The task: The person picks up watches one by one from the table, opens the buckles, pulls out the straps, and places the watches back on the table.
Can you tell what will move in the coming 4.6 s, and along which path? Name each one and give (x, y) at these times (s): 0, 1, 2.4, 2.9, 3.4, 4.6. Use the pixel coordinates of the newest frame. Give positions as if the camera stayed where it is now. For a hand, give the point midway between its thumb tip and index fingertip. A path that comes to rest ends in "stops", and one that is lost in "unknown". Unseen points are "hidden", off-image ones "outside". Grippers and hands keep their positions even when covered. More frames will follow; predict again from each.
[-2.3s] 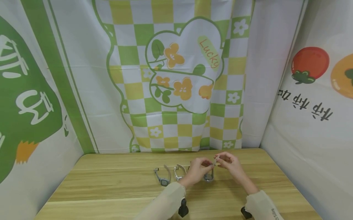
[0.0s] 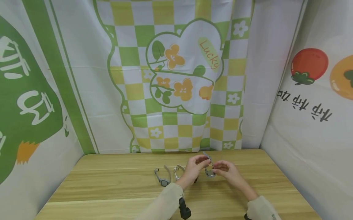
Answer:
gray wristwatch: (210, 170) (211, 172) (213, 174) (213, 174) (213, 175) (213, 178)

